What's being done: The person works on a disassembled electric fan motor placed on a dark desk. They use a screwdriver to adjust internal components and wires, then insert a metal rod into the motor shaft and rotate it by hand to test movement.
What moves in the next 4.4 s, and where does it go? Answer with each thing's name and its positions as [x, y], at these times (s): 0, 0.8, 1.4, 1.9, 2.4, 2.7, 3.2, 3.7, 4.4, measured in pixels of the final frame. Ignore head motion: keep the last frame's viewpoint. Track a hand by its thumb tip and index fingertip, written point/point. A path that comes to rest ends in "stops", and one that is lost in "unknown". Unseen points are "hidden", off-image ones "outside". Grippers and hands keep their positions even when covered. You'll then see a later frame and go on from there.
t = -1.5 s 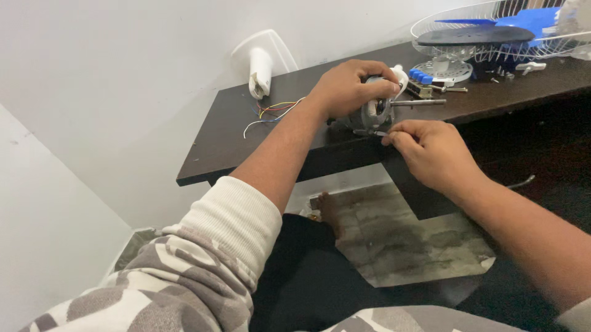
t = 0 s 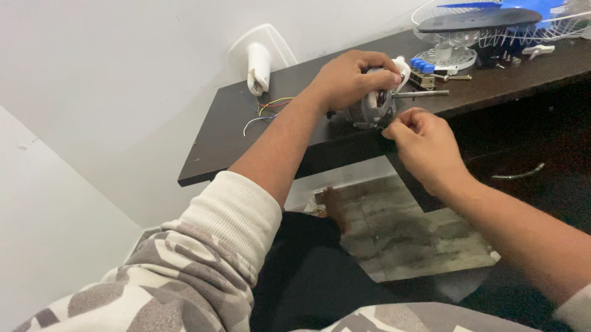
left hand: [393, 82]/[395, 76] [393, 84]/[396, 78] [395, 85]/[397, 80] [395, 86]/[395, 79] [393, 83]/[394, 75] [392, 83]/[395, 76] [389, 81]/[394, 74] [392, 83]/[393, 76] [395, 64]/[396, 75]
right hand: [393, 128]/[390, 135] [394, 135]/[408, 139] [389, 138]/[391, 134] [393, 134]/[398, 136] [390, 128]/[391, 129] [391, 129]/[400, 128] [404, 128]/[405, 147] [399, 130]/[393, 129] [398, 130]/[392, 130]

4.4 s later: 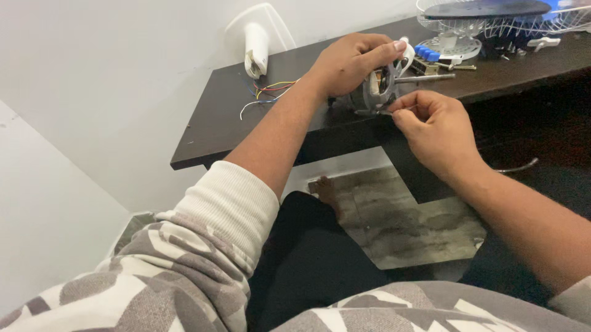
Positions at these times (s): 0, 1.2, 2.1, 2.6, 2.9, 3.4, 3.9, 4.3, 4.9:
grey metal fan motor with wires: [374, 88] [373, 87] [374, 77] [374, 77] [374, 77] [374, 77] [371, 78] stops
thin blue metal tool: [388, 113] hidden [471, 70] [470, 70] [497, 50] [485, 65] [490, 65] [495, 65] [508, 64]
long metal bolt: [461, 67] [461, 67] [461, 67] [461, 67] [461, 67] [461, 67] [461, 67] [441, 71] [386, 55]
left hand: [399, 46]/[398, 57] [390, 31]/[398, 55] unknown
right hand: [399, 116]/[393, 116] [387, 118]/[380, 126] [493, 59]/[495, 61] [486, 65]/[485, 65] [507, 55]/[505, 52] [462, 72]/[467, 62] [460, 73]/[463, 69] [464, 72]/[476, 73] [393, 63]/[398, 56]

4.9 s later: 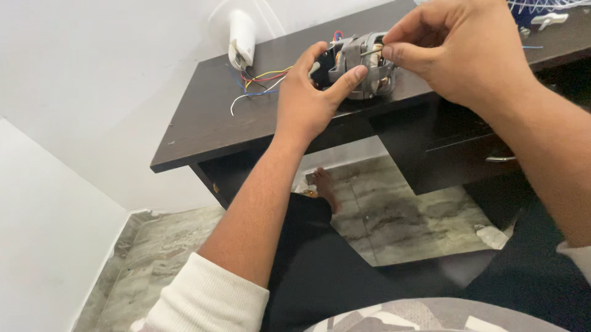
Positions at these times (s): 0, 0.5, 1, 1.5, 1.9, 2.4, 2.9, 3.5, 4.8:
long metal bolt: [372, 52] [389, 38] [371, 62] [359, 66] [362, 61] [390, 43] hidden hidden [338, 49]
left hand: [362, 76]/[328, 51] [361, 72]/[326, 48] [362, 75]/[332, 46] [366, 77]/[334, 43] [368, 78]/[334, 43] [370, 77]/[335, 41] [360, 70]/[340, 34] [367, 67]/[357, 34] [370, 70]/[359, 35]
right hand: [388, 48]/[394, 39] [393, 42]/[397, 35] [390, 39]/[398, 25] [389, 29]/[404, 45] [393, 43]/[403, 48] [391, 41]/[407, 55] [406, 54]/[412, 49] [410, 34]/[414, 61] [417, 29]/[415, 63]

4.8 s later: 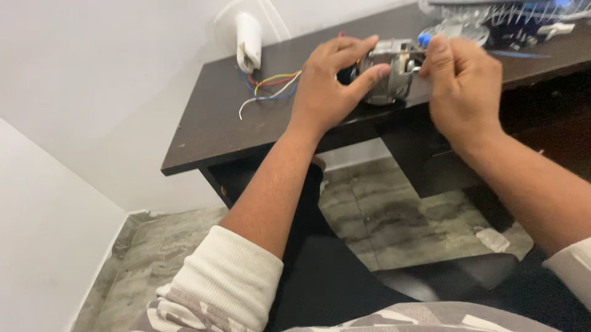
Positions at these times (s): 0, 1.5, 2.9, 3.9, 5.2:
right hand: [433, 39]/[428, 70] [418, 40]/[416, 65] [419, 64]/[424, 56] [430, 58]/[437, 53] [427, 55]/[431, 54]

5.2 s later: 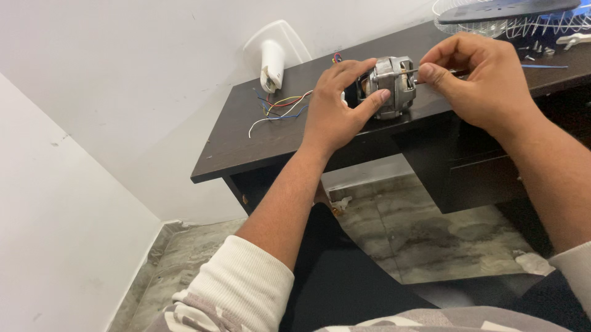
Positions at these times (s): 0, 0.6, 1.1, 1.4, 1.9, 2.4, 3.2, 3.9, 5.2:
left hand: [386, 96]/[374, 65] [387, 96]/[374, 64] [386, 96]/[374, 64] [387, 98]/[374, 64] [386, 101]/[369, 65] [384, 103]/[364, 62] stops
right hand: [424, 70]/[428, 68] [425, 60]/[427, 68] [424, 58]/[427, 73] [420, 69]/[425, 72] [416, 77]/[423, 77] [415, 83]/[423, 77] [417, 85]/[419, 71] [421, 81]/[425, 76] [417, 56]/[417, 76]

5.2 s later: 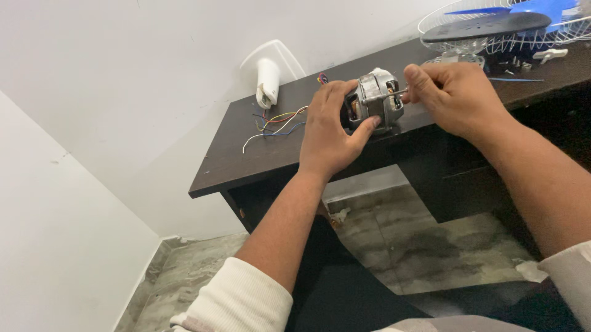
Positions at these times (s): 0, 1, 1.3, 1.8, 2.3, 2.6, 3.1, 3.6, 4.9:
right hand: [406, 75]/[407, 94] [407, 76]/[413, 87] [404, 99]/[407, 89] [408, 90]/[416, 82] [402, 89]/[410, 82] [402, 92]/[409, 85] [399, 83]/[409, 80] [400, 80]/[411, 98] [407, 93]/[412, 91]

